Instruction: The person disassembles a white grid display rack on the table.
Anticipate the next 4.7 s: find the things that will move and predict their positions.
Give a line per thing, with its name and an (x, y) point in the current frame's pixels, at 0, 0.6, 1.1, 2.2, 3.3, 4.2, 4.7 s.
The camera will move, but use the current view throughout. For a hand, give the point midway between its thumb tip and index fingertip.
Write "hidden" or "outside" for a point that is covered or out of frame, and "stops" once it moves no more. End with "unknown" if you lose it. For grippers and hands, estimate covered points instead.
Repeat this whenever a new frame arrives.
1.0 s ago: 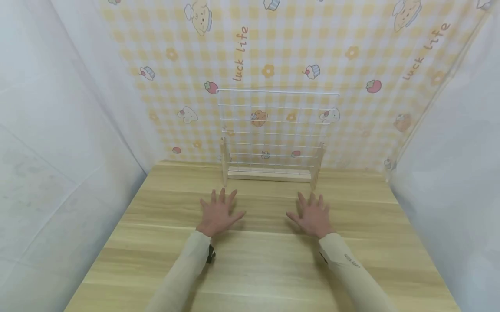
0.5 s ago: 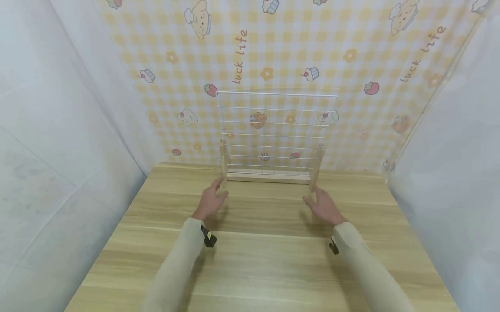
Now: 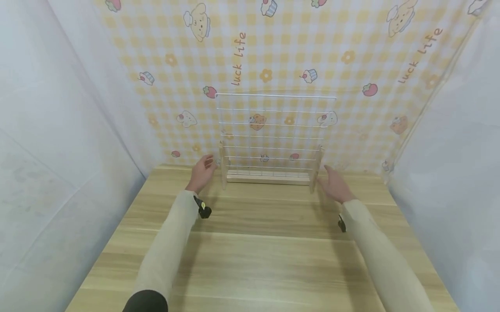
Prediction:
white wire grid panel: (273, 138) (273, 138) (272, 138) (262, 147) (255, 155) stops
wooden slotted rack stand: (269, 178) (268, 178) (268, 178) (261, 187) (254, 196) stops
left hand: (211, 159) (219, 145) (219, 144) (210, 163) (205, 179) stops
right hand: (321, 172) (316, 151) (316, 152) (309, 154) (272, 151) (262, 161) (262, 161)

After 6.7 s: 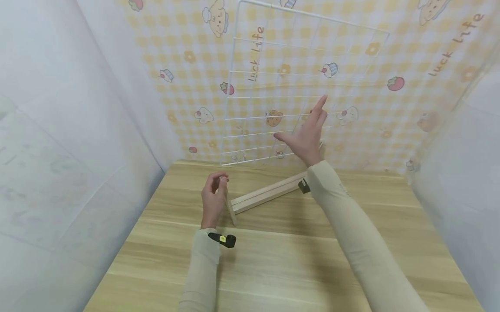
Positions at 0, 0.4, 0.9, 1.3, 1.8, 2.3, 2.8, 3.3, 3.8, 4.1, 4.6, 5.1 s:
white wire grid panel: (294, 97) (311, 90) (336, 112) (342, 129) (339, 146) (332, 170) (335, 187) (338, 195) (339, 203) (339, 206) (337, 206) (334, 207)
wooden slotted rack stand: (271, 192) (272, 194) (271, 195) (269, 197) (264, 199) (258, 199) (257, 199) (261, 197) (263, 195) stops
left hand: (223, 176) (222, 179) (221, 184) (221, 193) (221, 205) (223, 215) (233, 225) (251, 225) (260, 222) stops
right hand: (297, 113) (316, 109) (334, 126) (341, 143) (343, 159) (340, 176) (343, 192) (344, 200) (343, 211) (342, 211) (336, 214) (333, 218)

